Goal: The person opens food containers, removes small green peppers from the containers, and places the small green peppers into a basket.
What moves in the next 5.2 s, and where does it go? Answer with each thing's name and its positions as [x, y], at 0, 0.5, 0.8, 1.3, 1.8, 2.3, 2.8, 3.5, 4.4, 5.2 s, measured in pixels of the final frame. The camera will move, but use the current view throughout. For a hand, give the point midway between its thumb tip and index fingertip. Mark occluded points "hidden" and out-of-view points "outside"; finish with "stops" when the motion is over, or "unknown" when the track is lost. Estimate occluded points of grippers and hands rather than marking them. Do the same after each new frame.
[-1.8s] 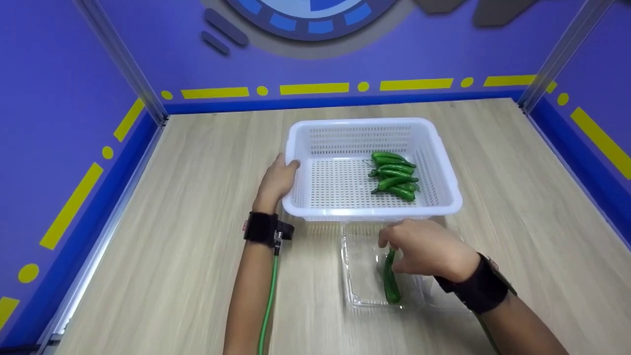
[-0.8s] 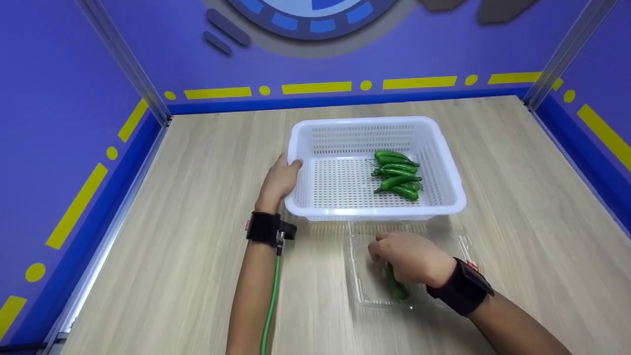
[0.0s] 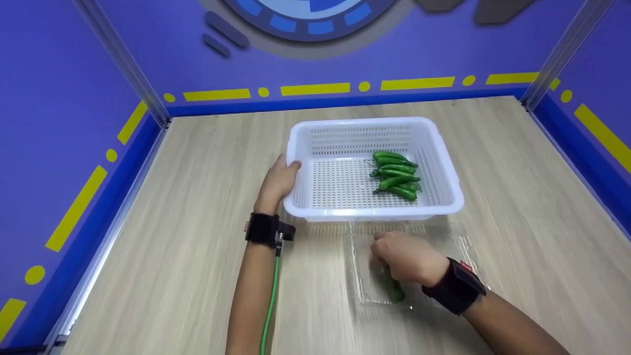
small green pepper: [391, 281] [390, 280] [390, 282] [386, 284] [381, 283] [384, 268] [382, 240] [388, 199] [402, 178] [399, 181]
clear plastic clamshell container: [419, 269] [418, 270] [418, 271] [412, 275] [406, 275] [413, 273] stops
right hand: [392, 269] [393, 268] [393, 267] [394, 269] [389, 269] [392, 256] [395, 236] [406, 202] [417, 184] [415, 186]

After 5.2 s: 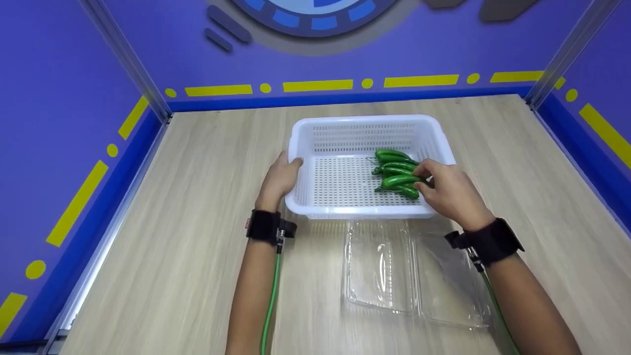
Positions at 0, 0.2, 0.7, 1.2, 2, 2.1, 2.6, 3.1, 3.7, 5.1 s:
small green pepper: [402, 179] [401, 179] [400, 186] [404, 184] [399, 185] [398, 186] [397, 190] [394, 187] [394, 192] [396, 197]
right hand: [417, 184] [418, 184] [416, 189] [424, 186] [424, 180] [423, 179] [421, 183] [418, 192] [417, 196] [414, 198]

